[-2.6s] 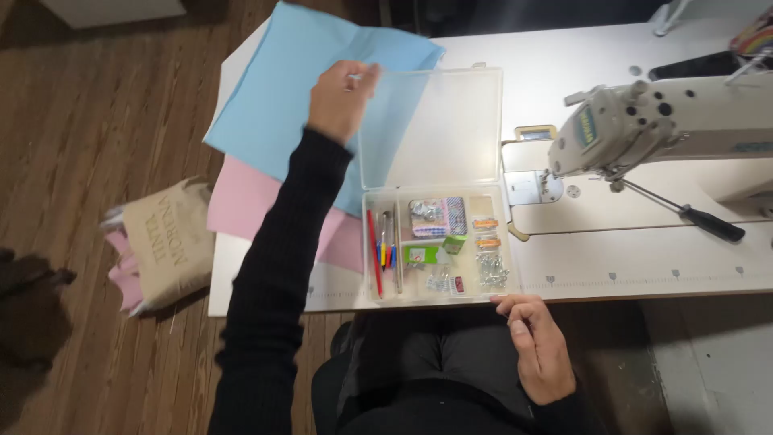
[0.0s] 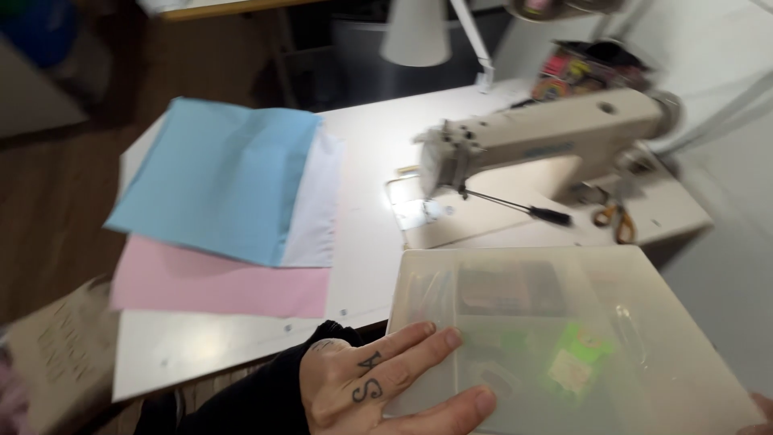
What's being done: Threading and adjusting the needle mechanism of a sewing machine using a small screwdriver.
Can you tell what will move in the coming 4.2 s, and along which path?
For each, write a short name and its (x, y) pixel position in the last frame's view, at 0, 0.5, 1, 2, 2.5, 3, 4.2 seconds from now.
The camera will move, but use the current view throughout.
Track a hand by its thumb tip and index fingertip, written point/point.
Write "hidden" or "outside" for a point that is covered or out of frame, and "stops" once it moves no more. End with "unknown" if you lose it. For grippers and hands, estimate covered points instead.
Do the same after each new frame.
translucent plastic sewing supplies box: (550, 344) (334, 282) (428, 282) (707, 145) (679, 138) (687, 131) (670, 239)
left hand: (455, 389)/(476, 390) (326, 410)/(325, 411) (371, 390)/(362, 389) (648, 150)/(677, 136) (629, 204)/(622, 163) (632, 212)/(627, 170) (436, 289)/(441, 278)

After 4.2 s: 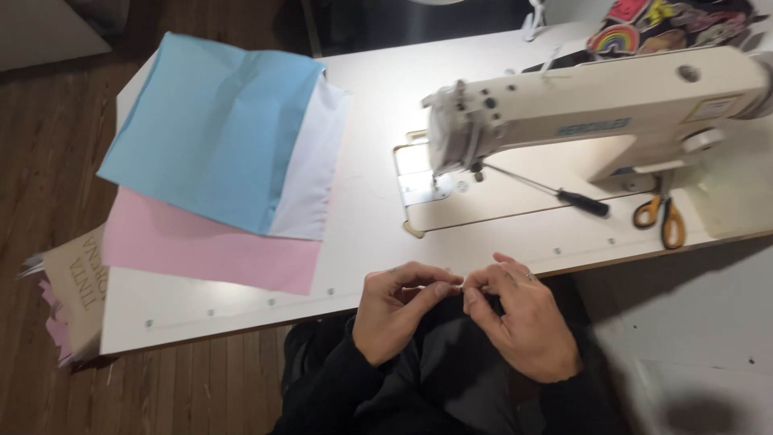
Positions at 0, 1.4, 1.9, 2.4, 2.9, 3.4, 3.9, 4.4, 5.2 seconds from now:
sewing machine needle: (460, 286) hidden hidden hidden (476, 288) (461, 283) (423, 264) (412, 233) (432, 227)
left hand: (446, 289)/(453, 276) (121, 390)/(140, 396) (213, 378)/(217, 369) (347, 301)/(353, 300) (464, 293)/(471, 298) (426, 281)/(433, 281) (410, 268)/(409, 261) (398, 241)/(397, 238) (388, 214)/(394, 212)

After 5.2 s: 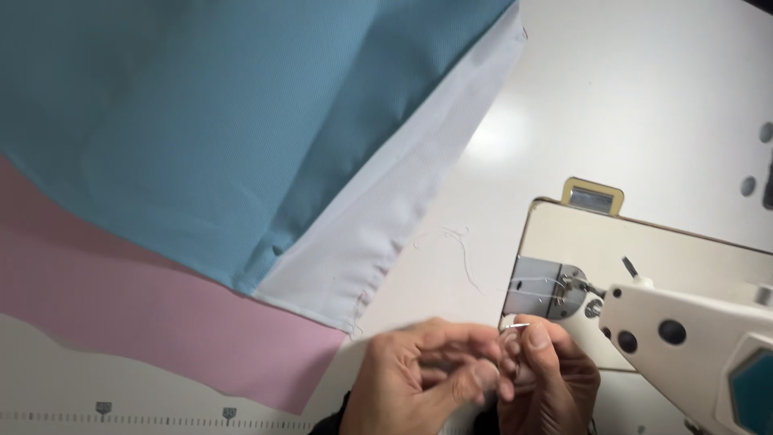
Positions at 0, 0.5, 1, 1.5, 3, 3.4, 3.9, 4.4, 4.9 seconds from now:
sewing machine needle: (516, 326) (499, 318) (493, 319) (494, 320) (496, 322) (496, 324) (498, 327) (502, 334) (503, 333)
right hand: (541, 325)/(522, 320) (527, 316)/(506, 314) (521, 318)/(506, 315) (519, 319)/(505, 317) (520, 318)/(504, 313) (522, 321)/(505, 316) (523, 323)/(511, 321) (526, 328)/(518, 327) (527, 327)/(520, 326)

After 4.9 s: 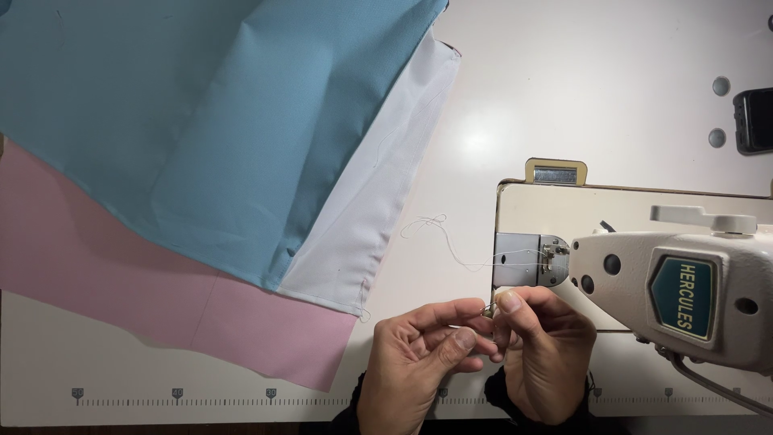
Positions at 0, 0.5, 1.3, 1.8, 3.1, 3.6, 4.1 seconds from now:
sewing machine needle: (490, 304) (492, 303) (503, 336) (498, 372) (541, 420) (566, 430) hidden
left hand: (474, 329)/(481, 308) (471, 327)/(481, 307) (483, 354)/(494, 341) (481, 402)/(491, 383) outside/(531, 431) outside outside
right hand: (511, 296)/(505, 296) (513, 296)/(504, 293) (523, 331)/(512, 325) (524, 367)/(507, 359) (554, 409)/(548, 397) outside/(565, 432) (601, 412)/(595, 400)

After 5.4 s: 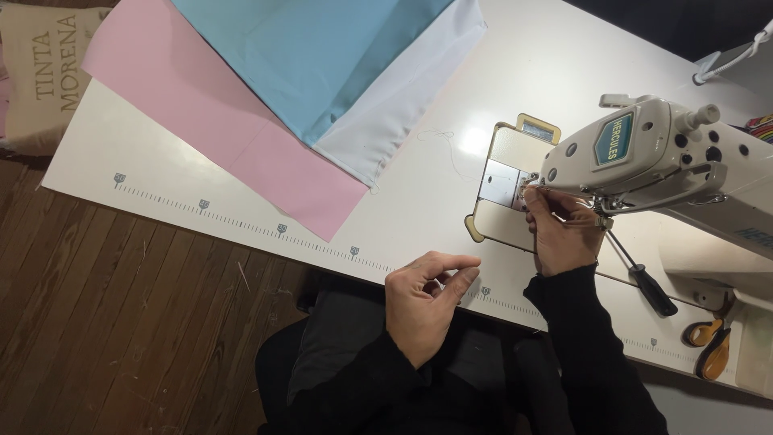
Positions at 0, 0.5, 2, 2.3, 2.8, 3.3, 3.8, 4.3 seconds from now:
left hand: (475, 272)/(476, 261) (476, 273)/(476, 264) (506, 157)/(502, 155) (504, 168)/(494, 163) (489, 153)/(479, 163) (491, 155)/(480, 168) (498, 157)/(485, 163) (508, 146)/(504, 151)
right hand: (528, 193)/(527, 192) (527, 192)/(527, 192) (522, 188)/(525, 186) (517, 182)/(522, 174) (517, 176)/(536, 157) (520, 180)/(544, 159) (526, 179)/(560, 156) (531, 177)/(548, 164)

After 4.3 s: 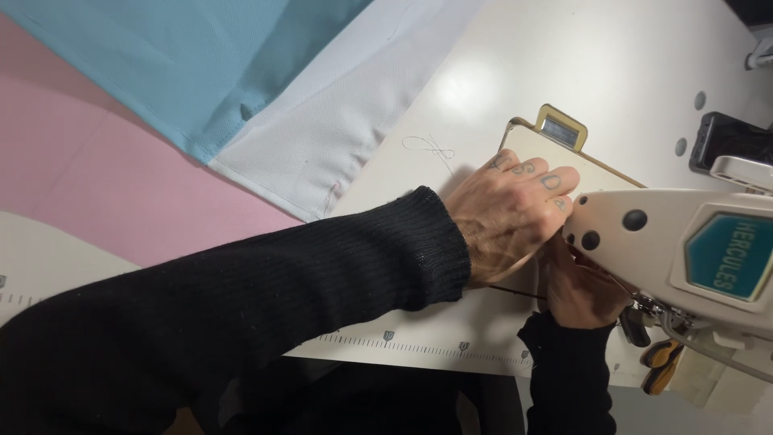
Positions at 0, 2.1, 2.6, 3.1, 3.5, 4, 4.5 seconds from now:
right hand: (549, 230)/(577, 220) (547, 223)/(558, 219) (538, 221)/(546, 209) (562, 227)/(575, 221) (569, 222)/(577, 222) (576, 224)/(580, 225) (559, 208)/(586, 194)

